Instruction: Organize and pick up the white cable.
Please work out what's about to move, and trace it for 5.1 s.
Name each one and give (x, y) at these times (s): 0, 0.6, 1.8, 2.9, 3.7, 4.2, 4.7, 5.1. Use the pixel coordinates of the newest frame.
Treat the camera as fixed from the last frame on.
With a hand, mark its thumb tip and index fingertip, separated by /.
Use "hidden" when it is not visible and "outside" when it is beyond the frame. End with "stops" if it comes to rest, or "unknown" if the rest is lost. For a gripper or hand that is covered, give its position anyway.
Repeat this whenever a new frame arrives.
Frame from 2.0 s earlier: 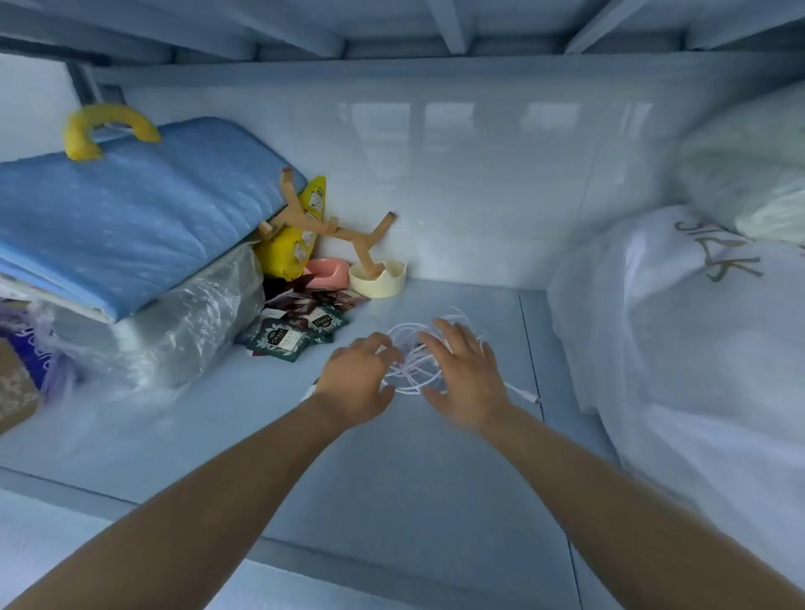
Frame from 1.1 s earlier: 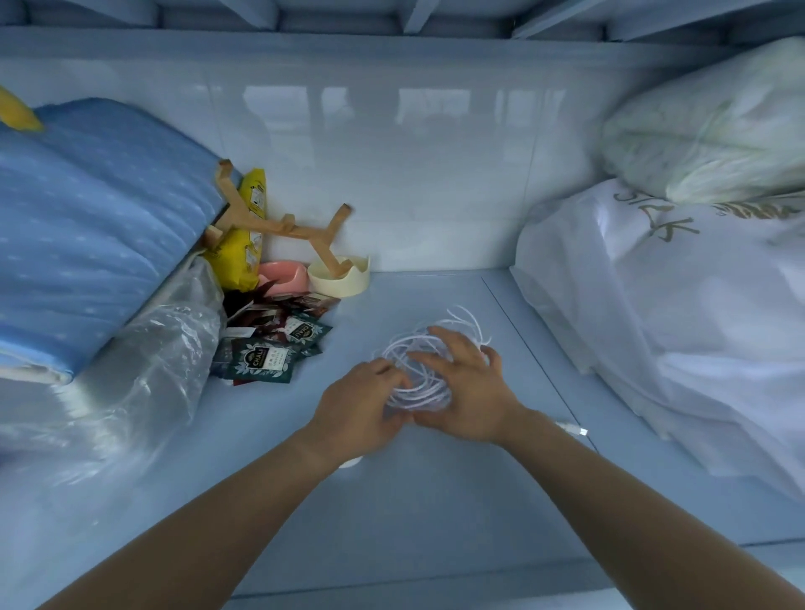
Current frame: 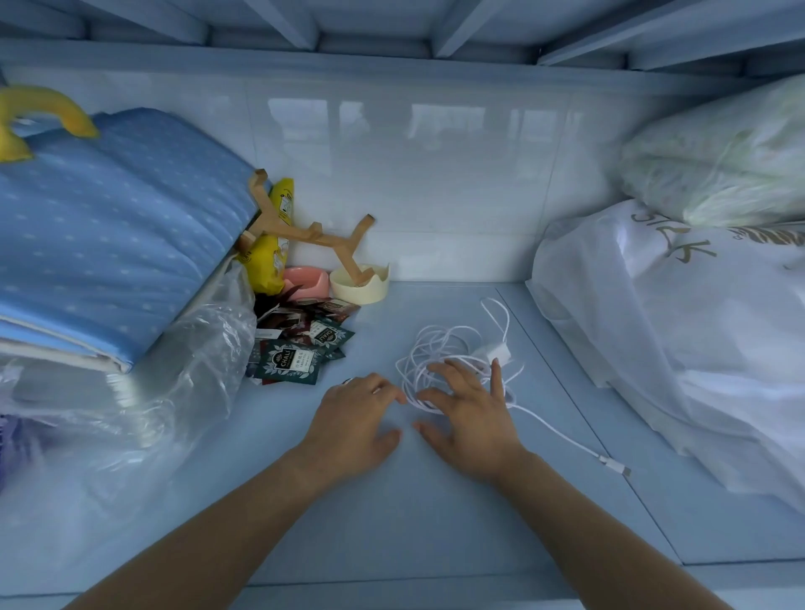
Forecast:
white cable bundle with charger: (447, 367) (449, 375) (459, 381) (451, 370) (463, 389) (453, 405) (451, 409) (442, 406)
left hand: (402, 426)/(407, 394) (371, 407)/(412, 378) (459, 424)/(452, 356) (444, 404)/(452, 346) (430, 414)/(441, 391) (409, 447)/(429, 395) (407, 428)/(445, 387) (393, 434)/(426, 396)
right hand: (418, 423)/(417, 396) (438, 416)/(452, 388) (457, 423)/(468, 361) (453, 413)/(466, 345) (468, 437)/(457, 403) (470, 431)/(485, 366) (447, 468)/(458, 384) (455, 451)/(461, 383)

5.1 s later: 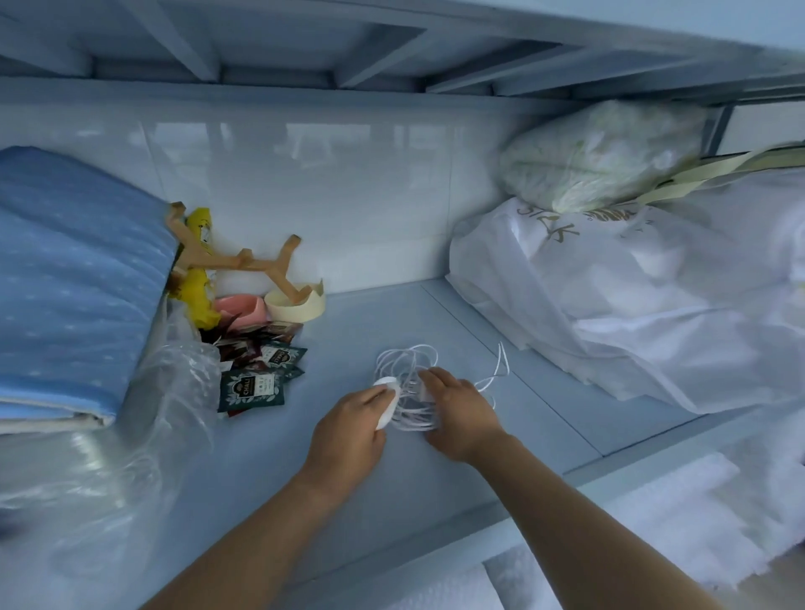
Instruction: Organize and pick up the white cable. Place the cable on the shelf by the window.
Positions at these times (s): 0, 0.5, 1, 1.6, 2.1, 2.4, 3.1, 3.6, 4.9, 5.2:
white cable bundle with charger: (410, 391) (411, 394) (410, 399) (737, 512) hidden hidden hidden hidden hidden hidden
left hand: (375, 425)/(395, 386) (394, 429)/(407, 392) (392, 434)/(406, 399) (635, 491)/(695, 469) unknown
right hand: (427, 426)/(420, 369) (415, 431)/(406, 387) (443, 423)/(441, 390) (718, 533)/(738, 473) unknown

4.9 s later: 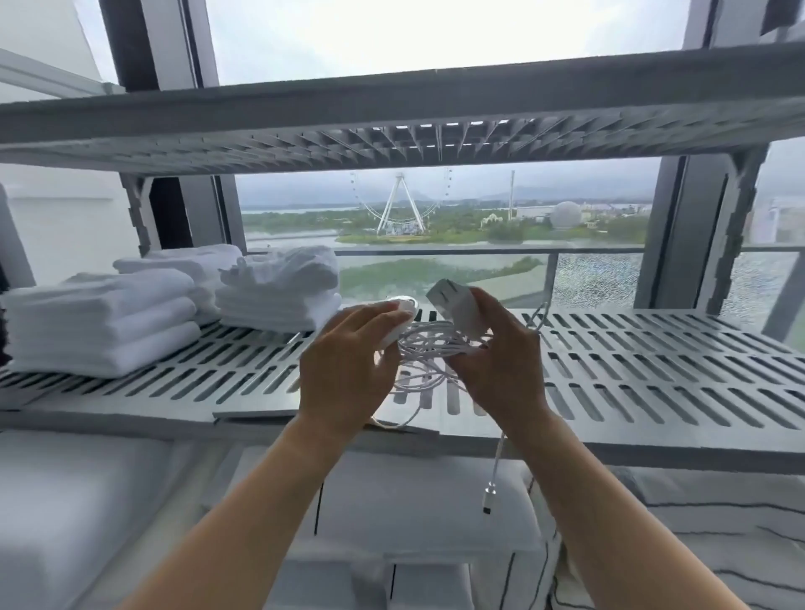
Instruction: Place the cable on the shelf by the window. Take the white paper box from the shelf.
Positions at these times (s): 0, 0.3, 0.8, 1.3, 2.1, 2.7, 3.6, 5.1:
white cable bundle with charger: (428, 345) (456, 307) (444, 349) (447, 350) (486, 385) hidden hidden hidden
left hand: (391, 341)/(406, 311) (424, 308)/(435, 284) (421, 358)/(423, 344) (416, 369)/(413, 345) (305, 495)/(299, 468) unknown
right hand: (444, 341)/(459, 291) (465, 305)/(474, 263) (441, 369)/(431, 333) (438, 372)/(433, 326) (328, 484)/(312, 453) unknown

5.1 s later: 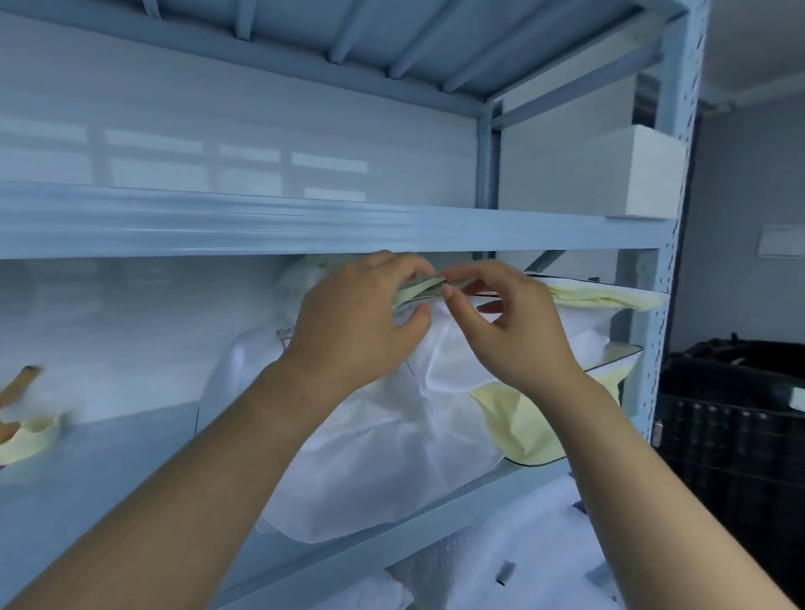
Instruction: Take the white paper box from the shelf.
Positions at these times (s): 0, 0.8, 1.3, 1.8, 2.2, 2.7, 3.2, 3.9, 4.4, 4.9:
white paper box: (616, 176) (616, 176) (616, 176) (616, 176) (616, 176) (637, 180) (703, 179) outside outside hidden
left hand: (428, 302)/(434, 277) (645, 261)/(650, 242) (686, 218)/(691, 200) (687, 162)/(693, 148) (668, 145)/(674, 130) (659, 144)/(665, 123) (718, 182)/(730, 165) outside outside unknown
right hand: (449, 287)/(442, 276) (658, 257)/(651, 248) (693, 225)/(686, 218) (678, 179)/(674, 172) (662, 150)/(660, 141) (661, 150)/(669, 130) (712, 194)/(723, 179) outside outside unknown

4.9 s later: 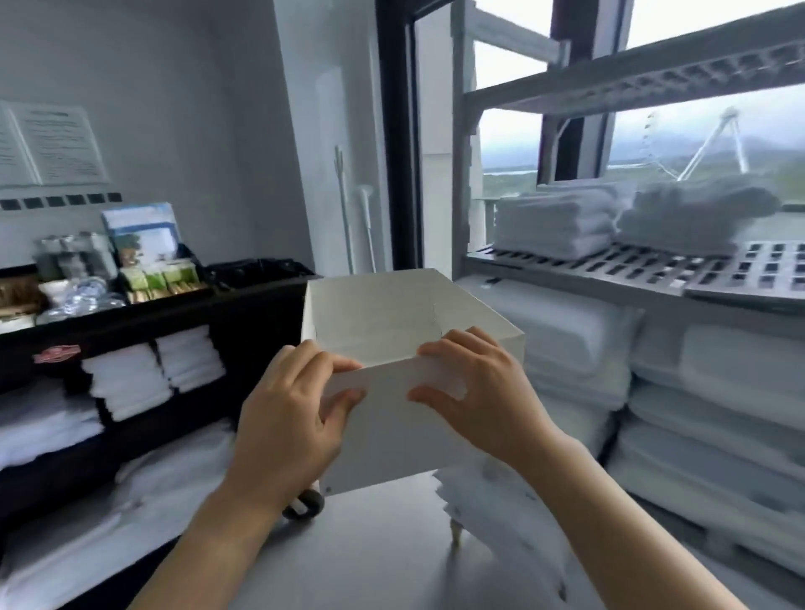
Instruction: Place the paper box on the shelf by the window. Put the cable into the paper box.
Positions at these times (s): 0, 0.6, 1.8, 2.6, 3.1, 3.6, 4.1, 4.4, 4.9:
white paper box: (402, 371) (670, 290) outside outside outside outside outside stops
left hand: (360, 390)/(351, 374) (636, 326)/(638, 318) outside outside outside outside outside outside outside
right hand: (407, 392)/(418, 356) (703, 330)/(724, 315) outside outside outside outside outside outside outside

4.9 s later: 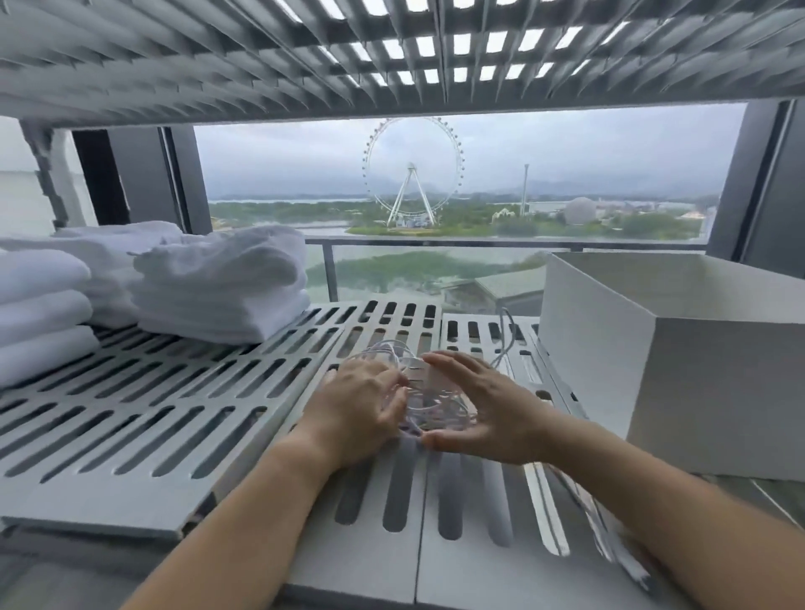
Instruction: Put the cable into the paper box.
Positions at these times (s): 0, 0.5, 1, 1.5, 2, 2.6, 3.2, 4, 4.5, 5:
white cable bundle with charger: (421, 396) (416, 397) (424, 393) (447, 358) (549, 223) (742, 255) (718, 302) outside outside outside
left hand: (407, 387)/(410, 376) (416, 440)/(418, 375) (398, 423)/(405, 385) (417, 394)/(425, 330) (531, 266)/(540, 173) (763, 291)/(748, 248) (745, 298)/(703, 263) (791, 283)/(778, 258) outside outside
right hand: (418, 438)/(416, 350) (433, 441)/(423, 346) (438, 441)/(427, 360) (476, 383)/(449, 331) (608, 243)/(601, 140) outside/(801, 219) (767, 320)/(723, 261) outside outside outside

